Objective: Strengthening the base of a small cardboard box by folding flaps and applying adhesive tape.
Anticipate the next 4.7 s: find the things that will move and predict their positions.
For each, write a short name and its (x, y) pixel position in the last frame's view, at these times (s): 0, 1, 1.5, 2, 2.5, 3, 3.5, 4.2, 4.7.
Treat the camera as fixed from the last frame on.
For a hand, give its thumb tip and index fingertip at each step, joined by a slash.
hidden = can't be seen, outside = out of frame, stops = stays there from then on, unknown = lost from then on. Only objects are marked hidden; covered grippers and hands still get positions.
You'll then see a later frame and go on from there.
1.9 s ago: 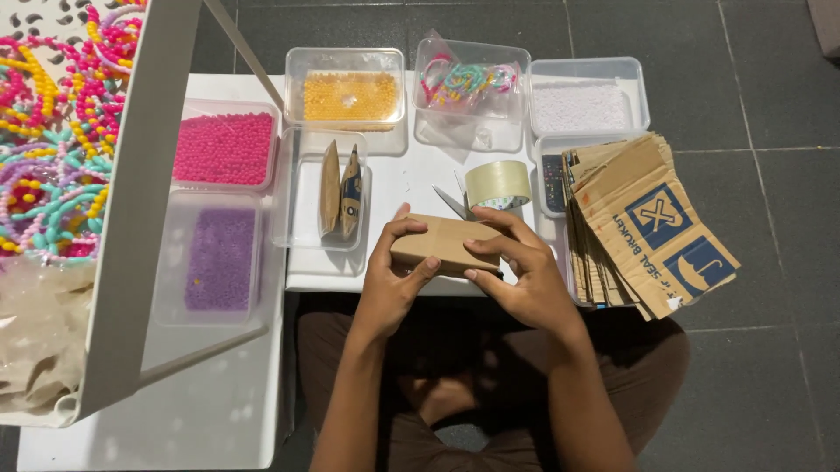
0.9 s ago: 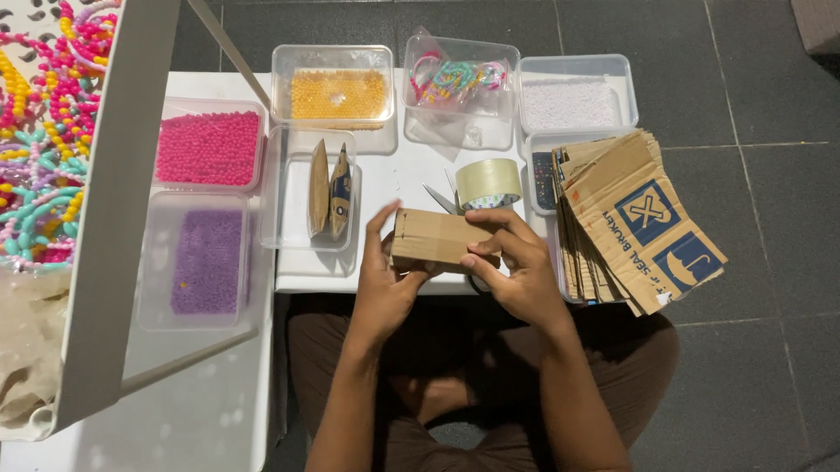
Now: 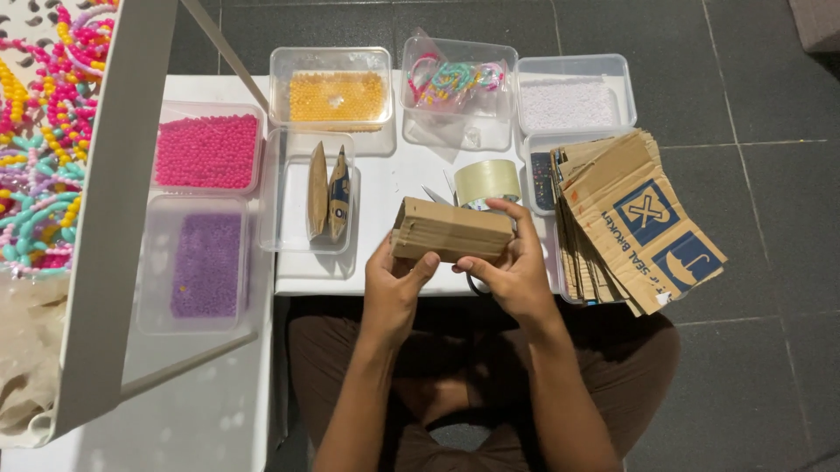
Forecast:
small folded cardboard box: (453, 232) (431, 245) (438, 251) (444, 244) (451, 235) (440, 241) (418, 233) (403, 238) (407, 237)
left hand: (440, 257)/(419, 218) (434, 254)/(426, 236) (427, 252)/(429, 245) (442, 258)/(446, 264) (424, 252)/(431, 253) (428, 241)/(436, 249) (403, 242)/(399, 225) (409, 247)/(420, 221) (421, 231)/(426, 227)
right hand: (460, 262)/(492, 197) (431, 272)/(438, 236) (466, 259)/(471, 228) (476, 252)/(468, 230) (447, 271)/(469, 218) (435, 279)/(461, 225) (461, 264)/(471, 245) (481, 224)/(487, 223) (492, 202)/(482, 158)

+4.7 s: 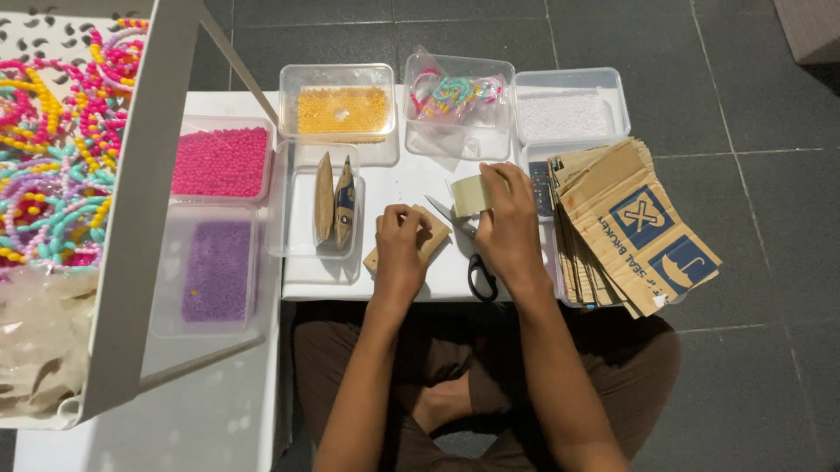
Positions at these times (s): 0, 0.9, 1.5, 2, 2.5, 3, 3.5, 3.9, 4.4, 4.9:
roll of clear tape: (480, 195) (459, 210) (455, 218) (463, 222) (461, 219) (460, 221) (456, 216) (455, 222) stops
left hand: (422, 238)/(427, 235) (450, 227)/(423, 197) (462, 236)/(440, 207) (449, 230)/(437, 217) (436, 225)/(433, 222) (434, 223)/(432, 231) (418, 218)/(425, 233) (418, 221)/(423, 234) stops
right hand: (490, 210)/(480, 167) (459, 236)/(490, 214) (451, 254)/(459, 218) (459, 260)/(458, 224) (458, 256)/(453, 218) (456, 257)/(445, 217) (438, 244)/(480, 185) (442, 245)/(478, 193) (448, 239)/(484, 192) (455, 239)/(477, 197)

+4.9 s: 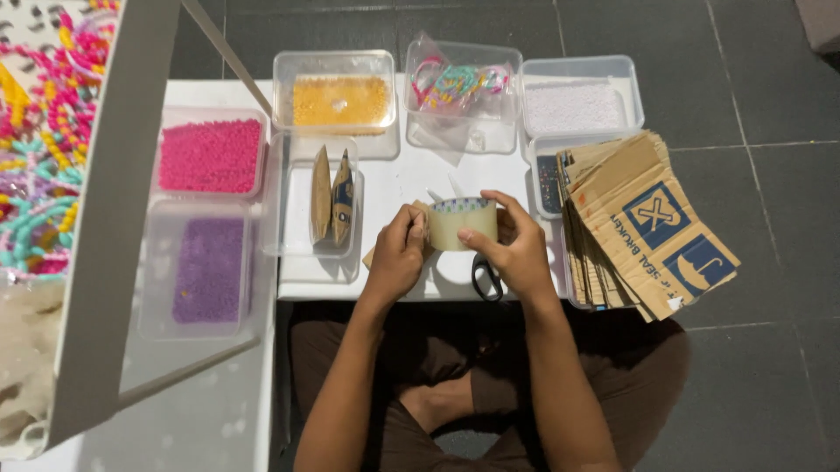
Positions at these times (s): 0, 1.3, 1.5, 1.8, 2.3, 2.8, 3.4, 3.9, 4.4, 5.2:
roll of clear tape: (462, 223) (458, 215) (458, 215) (459, 214) (461, 214) (467, 210) (449, 190) (443, 183) (433, 177) (431, 175)
black-handled scissors: (474, 232) (474, 232) (474, 232) (474, 232) (474, 232) (474, 232) (476, 229) (505, 231) (459, 280) (466, 274)
left hand: (415, 225)/(424, 237) (407, 213)/(422, 221) (422, 216)/(424, 223) (416, 218)/(416, 222) (417, 220)/(419, 227) (413, 218)/(416, 225) (401, 211)/(406, 218) (406, 211)/(407, 217) (390, 203)/(393, 212) (394, 204)/(398, 212)
right hand: (457, 238)/(481, 193) (468, 212)/(474, 192) (467, 212)/(474, 191) (465, 213)/(471, 192) (475, 208)/(468, 196) (492, 198)/(469, 200) (477, 274)/(490, 234) (501, 269)/(512, 232) (464, 318)/(460, 289) (474, 304)/(469, 292)

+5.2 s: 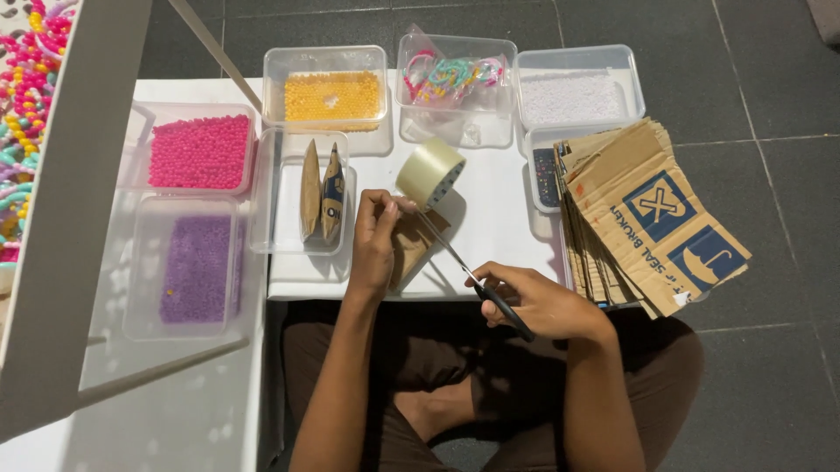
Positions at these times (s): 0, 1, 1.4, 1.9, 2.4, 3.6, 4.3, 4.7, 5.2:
roll of clear tape: (430, 172) (415, 168) (426, 176) (427, 175) (423, 173) (464, 156) stops
black-handled scissors: (466, 270) (447, 257) (445, 241) (442, 241) (442, 240) (452, 233) (462, 219) (453, 216) (453, 216)
left hand: (392, 202)/(397, 210) (386, 210)/(387, 216) (384, 210)/(386, 217) (386, 209)/(388, 215) (385, 203)/(387, 211) (384, 204)/(384, 214) (407, 212)/(405, 218) stops
right hand: (476, 303)/(471, 291) (462, 282)/(444, 274) (473, 267)/(454, 269) (468, 264)/(447, 269) (473, 260)/(445, 267) (453, 278)/(470, 236) (463, 247)/(480, 222) (412, 233)/(416, 213) (412, 217)/(413, 216)

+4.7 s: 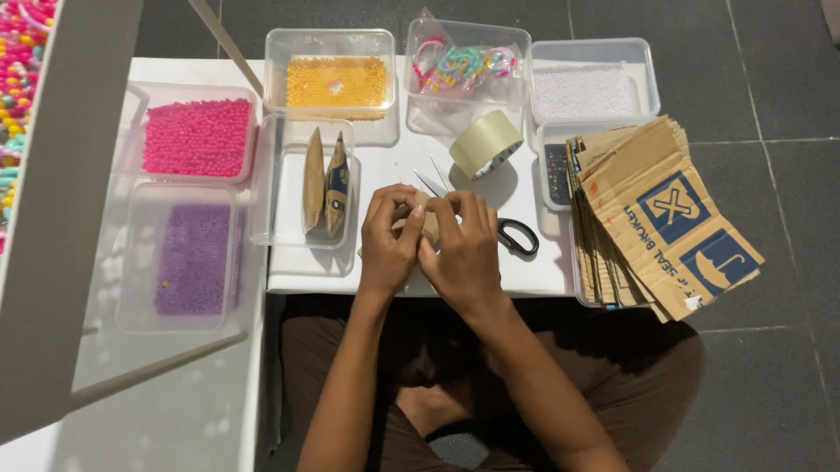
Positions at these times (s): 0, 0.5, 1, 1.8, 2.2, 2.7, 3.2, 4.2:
small folded cardboard box: (412, 236) (412, 236) (412, 236) (412, 236) (412, 236) (409, 235) (411, 234) (433, 222)
strip of clear tape: (423, 205) (421, 204) (423, 205) (423, 212) (433, 212) (430, 223) (443, 220) (484, 219)
left hand: (424, 207)/(418, 211) (424, 206)/(417, 211) (417, 206)/(419, 212) (415, 204)/(427, 202) (416, 210)/(422, 189) (402, 239)/(410, 206) (415, 239)/(391, 223) (421, 223)/(404, 212)
right hand: (421, 229)/(427, 209) (422, 213)/(424, 212) (428, 210)/(424, 212) (419, 224)/(424, 220) (445, 212)/(445, 217) (447, 225)/(444, 219) (459, 232)/(451, 218) (480, 235)/(499, 210)

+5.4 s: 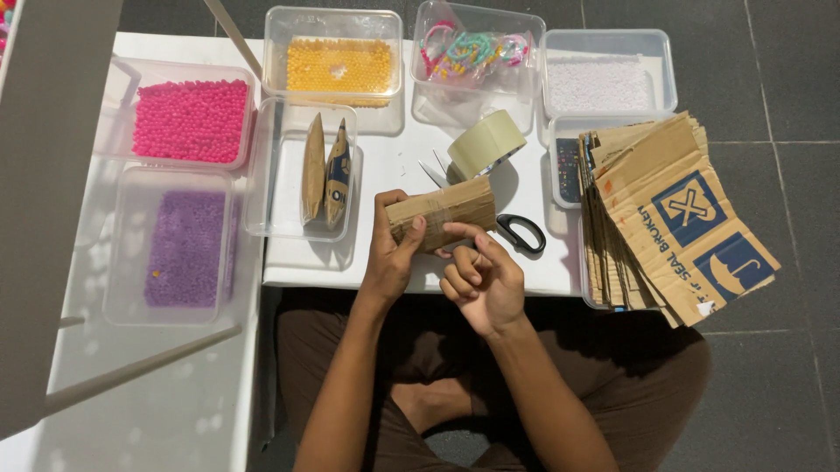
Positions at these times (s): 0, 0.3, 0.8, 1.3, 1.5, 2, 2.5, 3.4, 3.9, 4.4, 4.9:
small folded cardboard box: (440, 216) (439, 216) (446, 220) (440, 218) (437, 213) (434, 211) (438, 213) (432, 213) (433, 213) (444, 228) (438, 236)
left hand: (421, 215)/(413, 204) (422, 214)/(414, 203) (430, 221)/(420, 210) (424, 227)/(411, 215) (418, 222)/(405, 211) (420, 219)/(408, 206) (424, 220)/(413, 207) (427, 223)/(406, 209) (424, 219)/(402, 204) (429, 228)/(419, 214) (424, 223)/(420, 227)
right hand: (484, 239)/(448, 224) (483, 240)/(448, 224) (456, 241)/(453, 231) (446, 236)/(449, 240) (446, 231)/(448, 233) (443, 231)/(444, 228) (446, 226)/(447, 227) (436, 218)/(444, 232) (445, 222)/(456, 234) (432, 232)/(473, 177) (432, 226)/(469, 194)

